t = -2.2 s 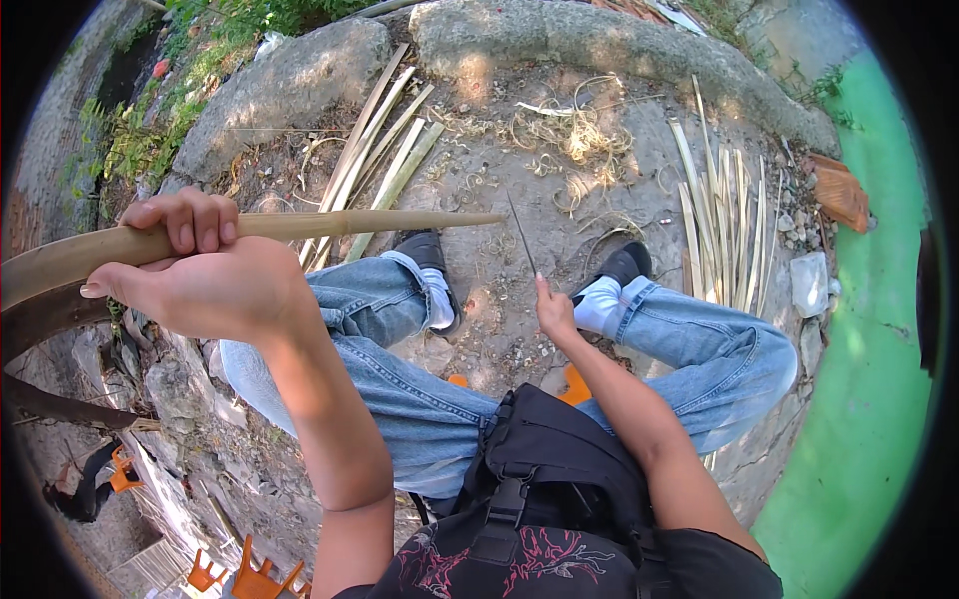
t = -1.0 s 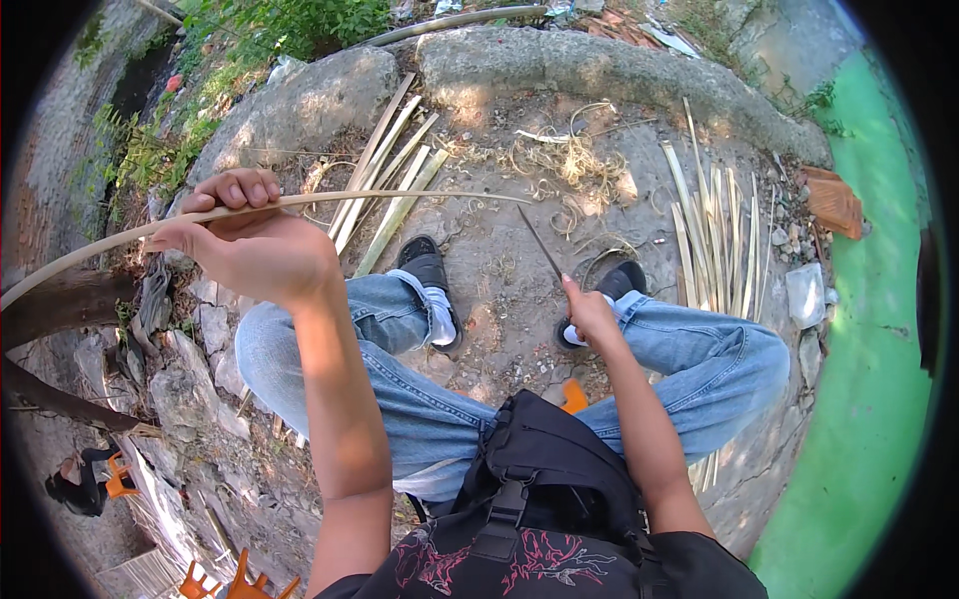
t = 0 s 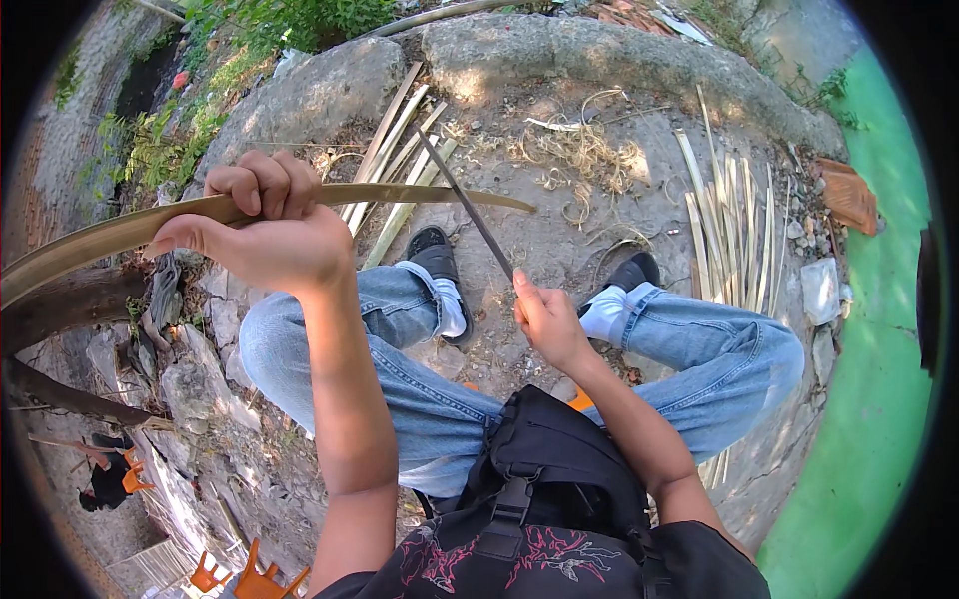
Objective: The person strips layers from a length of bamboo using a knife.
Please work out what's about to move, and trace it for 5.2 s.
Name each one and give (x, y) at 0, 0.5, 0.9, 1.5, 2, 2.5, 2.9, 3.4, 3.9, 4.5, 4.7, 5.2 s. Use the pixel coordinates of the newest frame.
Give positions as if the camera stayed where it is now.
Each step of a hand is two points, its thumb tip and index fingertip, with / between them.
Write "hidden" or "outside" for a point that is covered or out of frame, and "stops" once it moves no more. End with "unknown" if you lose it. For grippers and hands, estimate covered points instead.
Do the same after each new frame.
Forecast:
long tapered bamboo strip: (240, 207) (237, 213) (243, 221) (243, 213) (242, 227) (241, 219) (249, 233) (262, 260) (260, 343) (304, 360) (315, 366) (323, 371)
long thin knife: (479, 225) (438, 228) (422, 218) (424, 214) (420, 231) (433, 227) (411, 224) (416, 234) (439, 248) (457, 253) (426, 255) (447, 237)
left hand: (149, 258)/(250, 203) (155, 271)/(259, 216) (157, 270)/(268, 223) (150, 269)/(263, 207) (160, 292)/(273, 220) (162, 292)/(276, 216) (165, 308)/(277, 231) (169, 323)/(285, 249) (50, 446)/(142, 388) (79, 495)/(196, 470) (87, 511)/(208, 479) (92, 512)/(218, 498)
right hand: (515, 276)/(525, 324) (493, 296)/(508, 348) (500, 288)/(515, 339) (496, 288)/(509, 340) (493, 308)/(504, 360) (499, 300)/(507, 357) (482, 314)/(494, 359) (485, 306)/(500, 353) (498, 312)/(513, 355) (508, 322)/(520, 367) (512, 337)/(522, 376) (517, 321)/(520, 370)

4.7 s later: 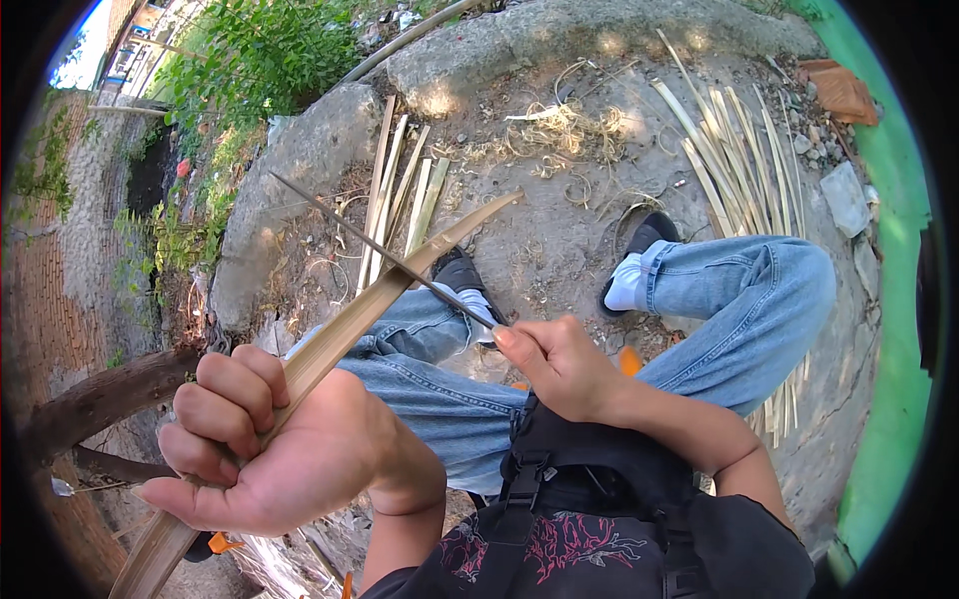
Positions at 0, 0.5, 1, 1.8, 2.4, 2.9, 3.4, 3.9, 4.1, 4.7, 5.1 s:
long tapered bamboo strip: (303, 371) (309, 373) (317, 401) (306, 365) (317, 369) (315, 374) stops
long thin knife: (412, 274) (428, 254) (436, 271) (452, 262) (454, 257) (430, 257) (426, 262) (417, 262) (462, 243) (462, 256) (434, 268)
left hand: (144, 483)/(233, 458) (147, 478)/(240, 471) (174, 502)/(260, 482) (140, 478)/(232, 451) (146, 485)/(238, 458) (144, 487)/(239, 468) (144, 476)/(236, 459) (149, 491)/(244, 476) (146, 481)/(240, 466) (157, 482)/(248, 463) unknown
right hand: (502, 327)/(531, 363) (507, 312)/(530, 357) (513, 326)/(540, 364) (516, 303)/(545, 342) (520, 300)/(547, 334) (516, 308)/(540, 341) (508, 312)/(540, 347) (507, 310)/(540, 350) (513, 283)/(544, 325) (514, 299)/(539, 335) (514, 306)/(541, 344)

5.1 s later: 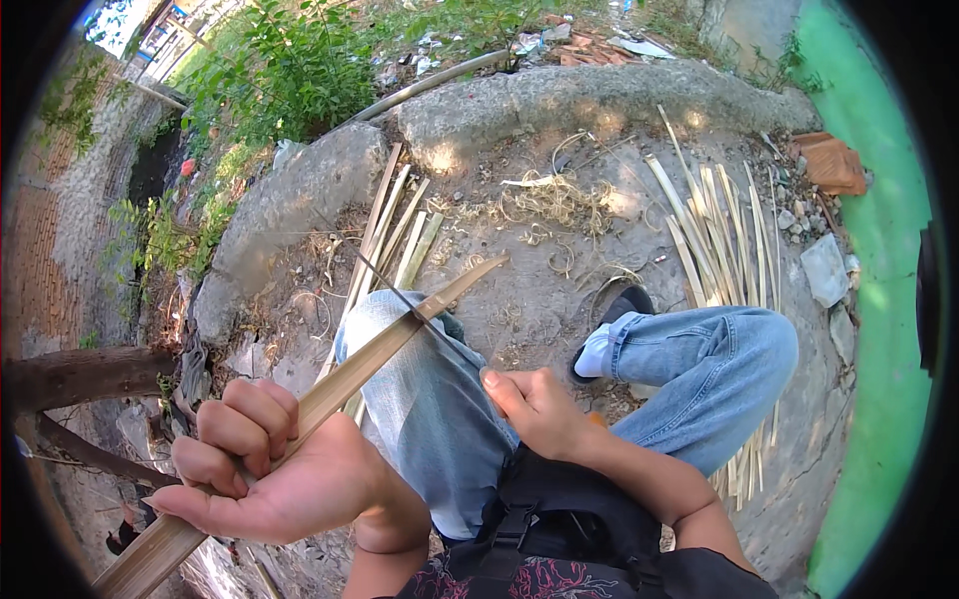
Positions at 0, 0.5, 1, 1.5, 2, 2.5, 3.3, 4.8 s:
long tapered bamboo strip: (314, 403) (309, 407) (309, 403) (307, 364) (265, 325) (257, 329) (304, 290) (317, 272)
long thin knife: (423, 319) (452, 295) (451, 299) (497, 296) (495, 288) (496, 278) (484, 283) (502, 271)
right hand: (491, 363)/(513, 399) (502, 348)/(522, 382) (509, 346)/(522, 382) (518, 321)/(532, 353) (515, 307)/(531, 332) (525, 304)/(541, 325) (505, 304)/(522, 330) (526, 302)/(541, 324)

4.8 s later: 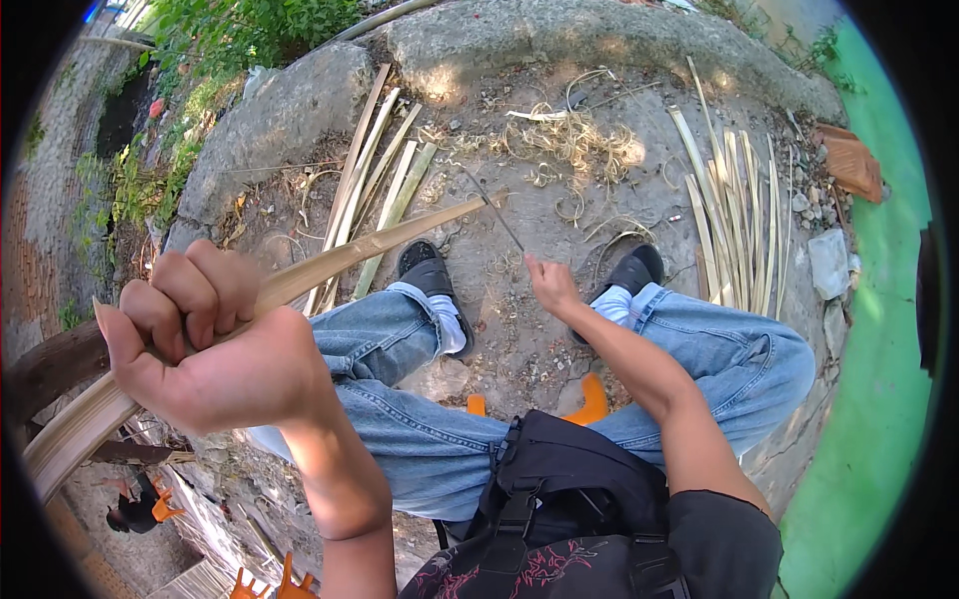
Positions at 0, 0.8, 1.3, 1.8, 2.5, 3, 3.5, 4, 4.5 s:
long tapered bamboo strip: (277, 288) (276, 290) (275, 295) (266, 295) (248, 285) (260, 268) (252, 275) (234, 303) (231, 317)
long thin knife: (502, 222) (511, 223) (490, 226) (526, 224) (494, 241) (534, 241) (539, 239) (534, 225) (505, 257)
left hand: (107, 309)/(176, 351) (113, 301)/(177, 348) (108, 300)/(173, 349) (104, 304)/(166, 349) (106, 298)/(149, 331) (107, 291)/(142, 314) (95, 285)/(135, 326) (93, 305)/(144, 340) (104, 319)/(152, 346)
right hand: (529, 259)/(542, 283) (534, 253)/(549, 279) (521, 254)/(536, 279) (540, 250)/(544, 282) (517, 274)/(525, 301) (543, 260)/(553, 286) (556, 258)/(566, 281) (547, 248)/(559, 277) (523, 272)/(540, 297)

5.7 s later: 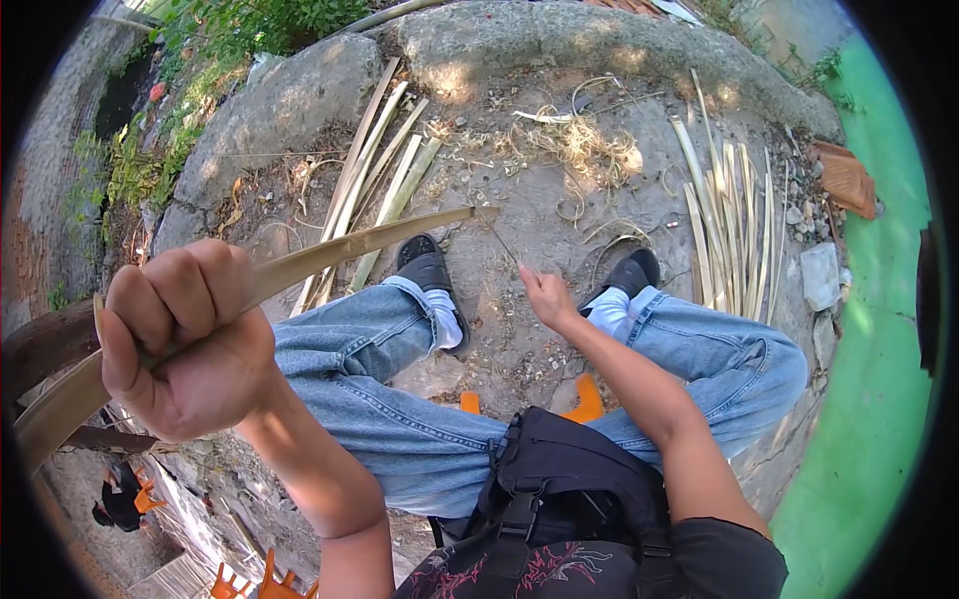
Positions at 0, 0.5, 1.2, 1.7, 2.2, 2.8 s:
long tapered bamboo strip: (267, 279) (244, 285) (239, 307) (210, 319) (135, 279) (146, 165)
long thin knife: (505, 247) (490, 249) (523, 243) (540, 253) (629, 264) (662, 226)
left hand: (96, 324)/(162, 351) (97, 280)/(149, 321) (95, 301)/(142, 346) (73, 306)/(130, 336) (83, 333)/(133, 224) (144, 157)/(151, 116)
right hand: (521, 263)/(533, 290) (512, 278)/(520, 303) (544, 261)/(556, 285) (556, 264)/(582, 295) (625, 279)/(654, 292) (666, 266)/(690, 302)

